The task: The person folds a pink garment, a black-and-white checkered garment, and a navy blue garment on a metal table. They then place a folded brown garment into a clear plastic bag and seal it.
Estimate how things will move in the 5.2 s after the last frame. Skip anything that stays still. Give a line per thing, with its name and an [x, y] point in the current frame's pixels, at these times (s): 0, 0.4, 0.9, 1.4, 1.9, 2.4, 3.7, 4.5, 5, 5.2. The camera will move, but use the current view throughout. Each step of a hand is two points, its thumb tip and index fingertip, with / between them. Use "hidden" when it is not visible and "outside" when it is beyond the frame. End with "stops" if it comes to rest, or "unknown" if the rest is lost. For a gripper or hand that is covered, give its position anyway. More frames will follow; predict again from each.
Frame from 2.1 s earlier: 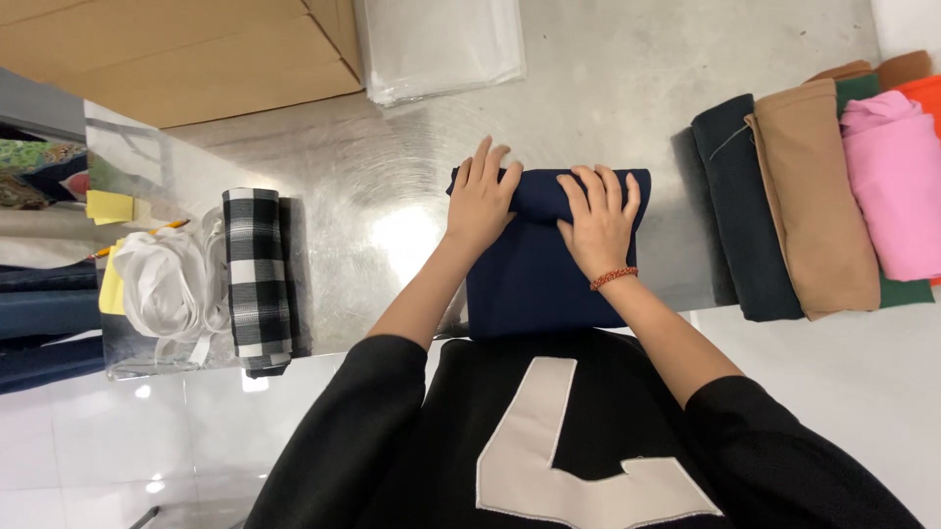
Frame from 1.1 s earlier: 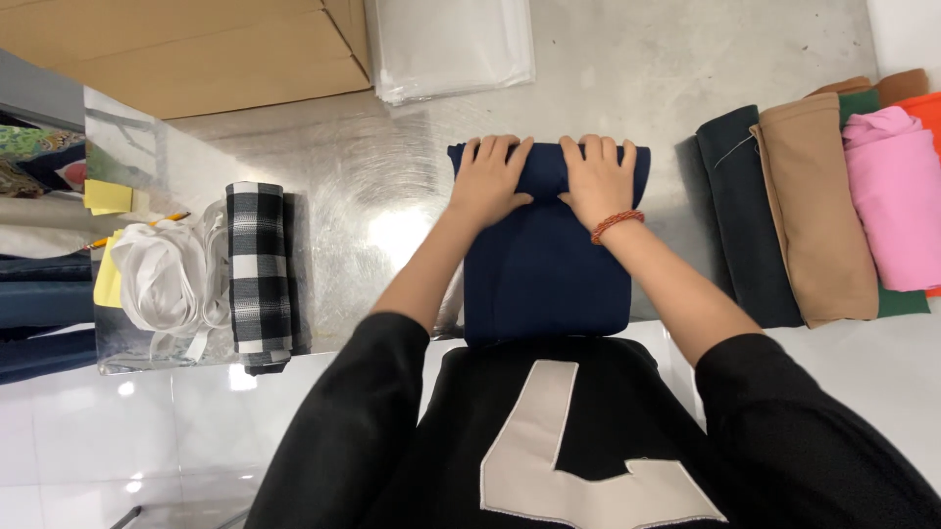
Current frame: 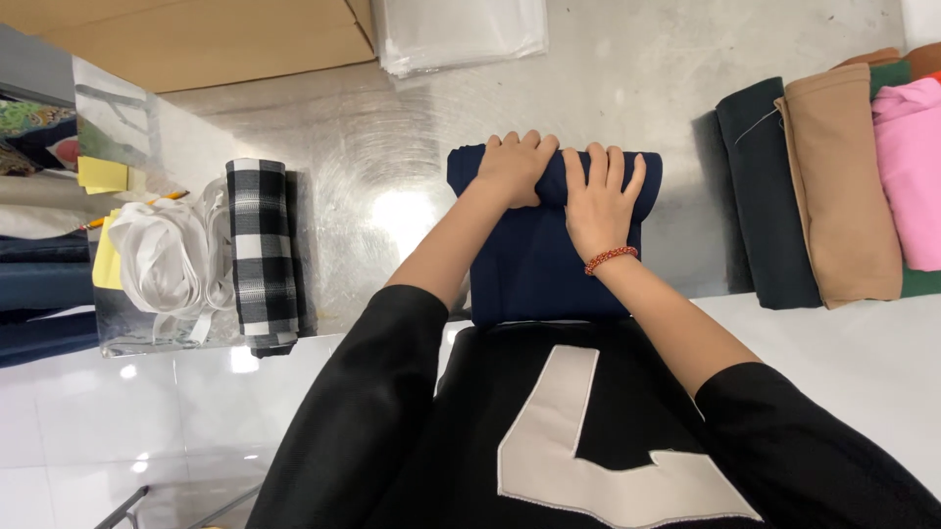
navy blue garment: [553, 213] [563, 225] [555, 219] [557, 237] [553, 208] [545, 215] [530, 220] [311, 246] [297, 241] [297, 243]
left hand: [532, 202]/[550, 148] [549, 178]/[556, 169] [535, 216]/[534, 149] [519, 204]/[538, 185] [520, 206]/[531, 150] [526, 246]/[528, 176] [522, 252]/[523, 205] [317, 296]/[306, 253] [302, 286]/[288, 243] [334, 248]/[306, 220]
right hand: [573, 198]/[571, 152] [568, 223]/[568, 161] [575, 206]/[558, 151] [565, 239]/[567, 173] [570, 210]/[571, 160] [564, 230]/[550, 175] [538, 252]/[529, 222] [394, 291]/[375, 250] [505, 211]/[519, 174] [584, 211]/[606, 181]

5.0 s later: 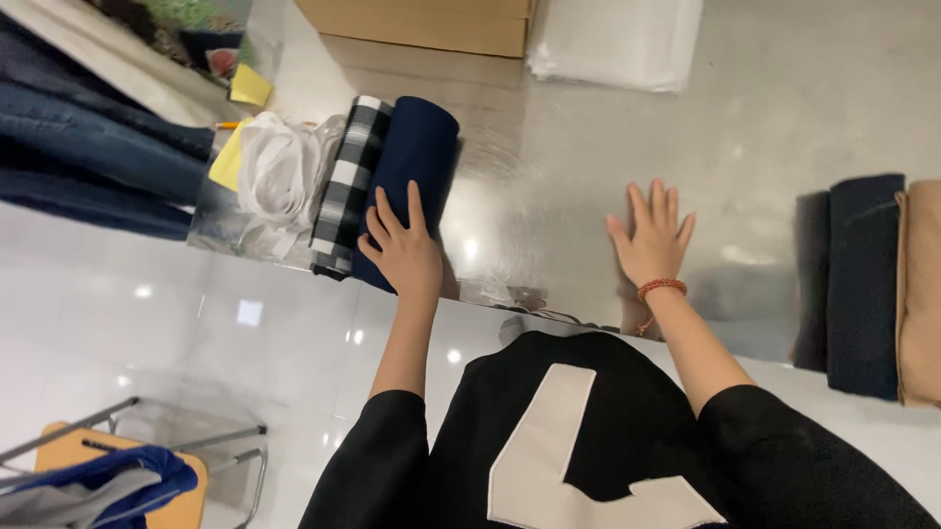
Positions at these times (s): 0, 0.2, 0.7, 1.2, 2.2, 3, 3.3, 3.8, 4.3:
clear plastic bag: [615, 40] [615, 40] [615, 40] [615, 40] [615, 40] [615, 40] outside outside [649, 41]
left hand: [401, 228]/[411, 182] [442, 202]/[433, 166] [521, 217]/[512, 186] [531, 172]/[520, 142] [531, 162]/[521, 130] [541, 124]/[529, 94] [542, 122]/[530, 94] [537, 115]/[532, 95] [590, 134]/[581, 139]
right hand: [609, 217]/[630, 188] [685, 240]/[712, 219] [686, 251]/[719, 237] [687, 229]/[716, 206] [698, 205]/[727, 185] [664, 41]/[706, 40] [666, 45]/[720, 12] [677, 58]/[684, 62] [723, 170]/[723, 169]

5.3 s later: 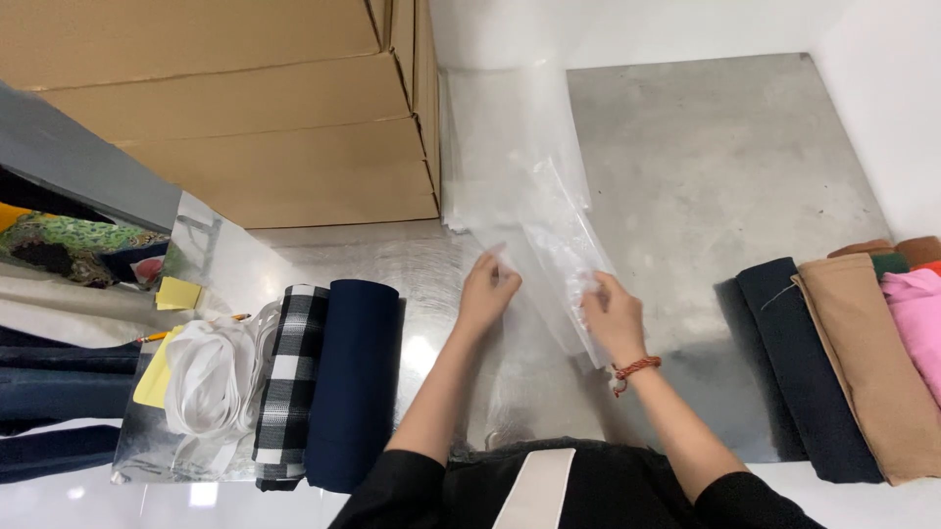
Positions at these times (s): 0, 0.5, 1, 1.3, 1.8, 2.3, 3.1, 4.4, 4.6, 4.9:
clear plastic bag: [541, 250] [624, 272] [590, 297] [586, 306] [579, 298] [563, 296] [566, 304] [595, 272] [612, 302] [644, 276]
left hand: [520, 274]/[512, 262] [500, 133]/[528, 94] [513, 364]/[504, 376] [520, 395]/[513, 416] [508, 392]/[505, 417] [473, 384]/[479, 403] [568, 413]/[538, 361] [539, 422]/[556, 390] [576, 445]/[594, 415] [603, 431]/[620, 397]
right hand: [590, 298]/[587, 280] [622, 366]/[615, 374] [589, 387]/[583, 394] [548, 393]/[541, 408] [511, 397]/[507, 421] [621, 377]/[612, 386] [699, 378]/[689, 392] [540, 262]/[563, 211] [545, 317]/[551, 262] [574, 267]/[604, 208]

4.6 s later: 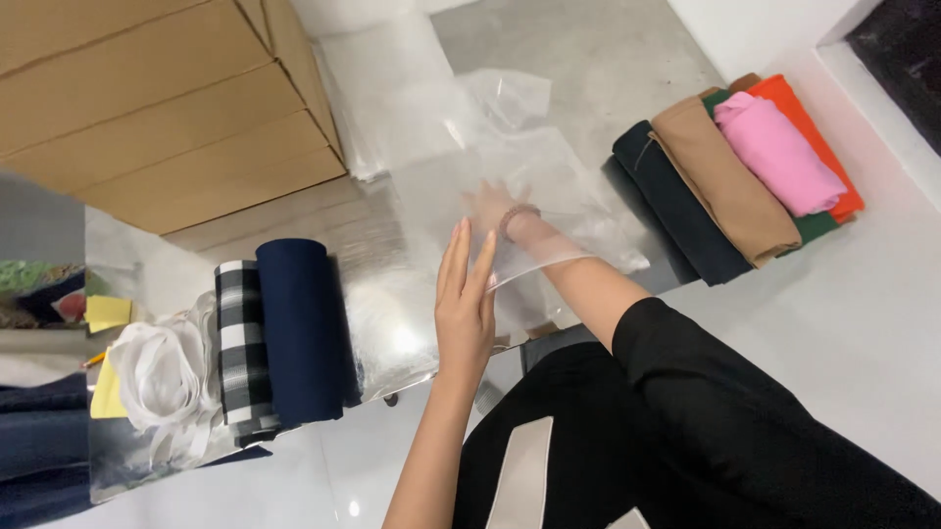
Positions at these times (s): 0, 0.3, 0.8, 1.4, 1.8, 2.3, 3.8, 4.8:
clear plastic bag: [515, 184] [527, 151] [528, 172] [510, 172] stops
rolled tan-brown garment: [723, 181] [723, 181] [723, 181] [723, 181] [727, 159] [730, 163] [654, 185] [686, 173]
rolled pink garment: [779, 153] [779, 153] [779, 153] [779, 153] [779, 153] [779, 153] [731, 154] [730, 170]
left hand: [488, 269]/[489, 232] [511, 257]/[511, 218] [515, 282]/[505, 234] [701, 232]/[693, 214] [725, 170]/[692, 184] [740, 166]/[702, 177] [661, 186]/[644, 192] [690, 183]/[654, 186]
right hand: [463, 215]/[454, 165] [466, 152]/[469, 85] [603, 261]/[595, 262] [721, 187]/[731, 150] [744, 191]/[750, 145] [767, 184]/[772, 142] [747, 179]/[778, 119] [692, 222]/[686, 209]

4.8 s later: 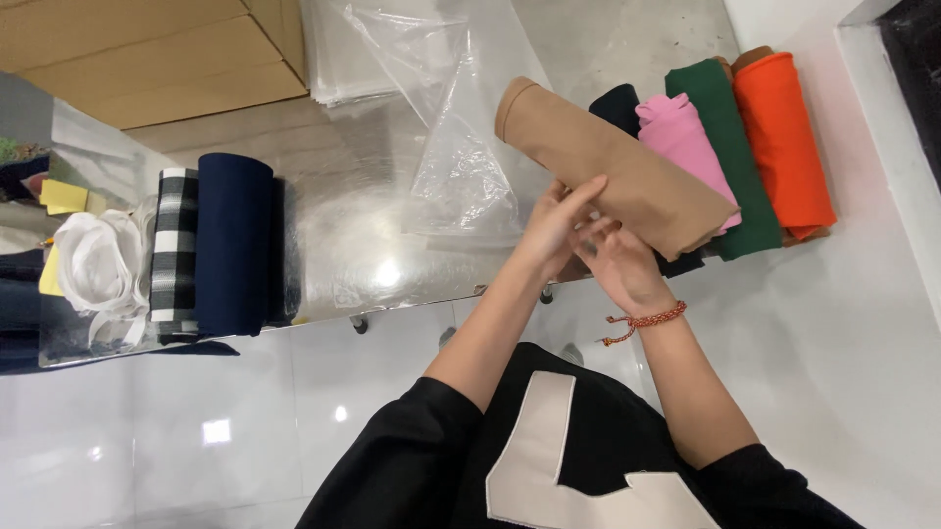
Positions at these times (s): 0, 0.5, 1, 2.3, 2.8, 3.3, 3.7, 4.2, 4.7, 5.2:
clear plastic bag: [463, 125] [486, 139] [507, 146] [399, 189] [469, 186] [480, 189] [466, 191] [465, 206] [452, 199] [456, 197]
rolled tan-brown garment: [615, 168] [653, 171] [580, 277] [403, 196] [460, 205] [447, 194] [432, 142] [434, 102] [445, 102] [445, 102]
left hand: [603, 181]/[586, 176] [482, 266]/[484, 260] [449, 203]/[485, 163] [331, 317]/[346, 288] [368, 298]/[368, 287] [396, 284]/[394, 293] [378, 294]/[375, 307] [380, 309]/[373, 320] [367, 274]/[379, 273] [378, 272]/[391, 275]
right hand: [593, 224]/[594, 208] [697, 136]/[644, 145] [568, 263]/[553, 237] [453, 174]/[457, 204] [495, 224]/[498, 216] [411, 245]/[416, 211] [404, 193]/[403, 164] [414, 148]/[407, 122] [470, 213]/[486, 178] [505, 287]/[518, 255]

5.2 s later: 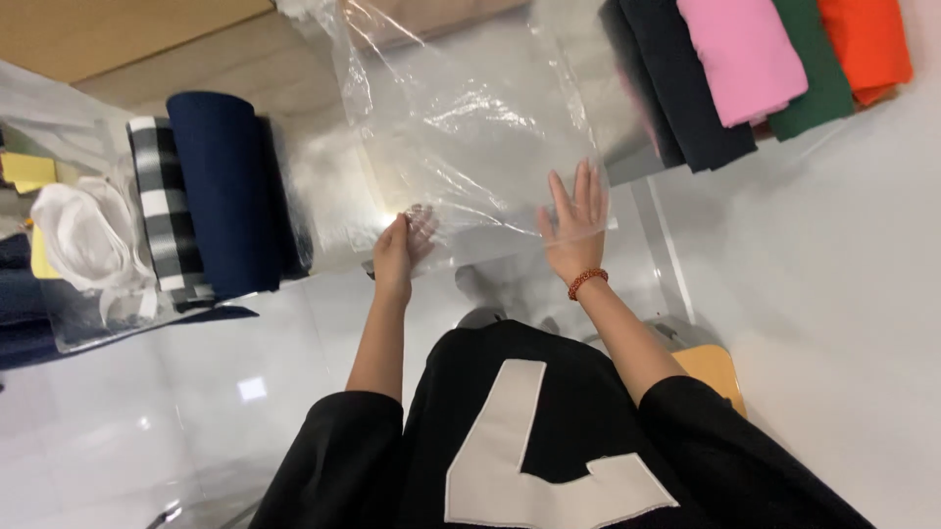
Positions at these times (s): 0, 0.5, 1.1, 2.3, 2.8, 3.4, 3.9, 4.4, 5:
clear plastic bag: [470, 118] [479, 135] [463, 96] [463, 96] [463, 96] [463, 96] [463, 96] [463, 96] [486, 118]
left hand: [402, 212]/[414, 214] [404, 249]/[403, 264] [405, 74]/[377, 37] [423, 94]/[402, 63] [420, 77]/[404, 47] [417, 82]/[394, 49] [417, 88]/[392, 55] [424, 158]/[401, 125] [496, 216]/[500, 196]
right hand: [541, 211]/[552, 174] [613, 259]/[604, 249] [471, 80]/[469, 54] [498, 71]/[501, 42] [447, 83]/[451, 51] [526, 67]/[542, 36] [395, 180]/[404, 142] [556, 165]/[592, 135] [601, 212]/[602, 217]

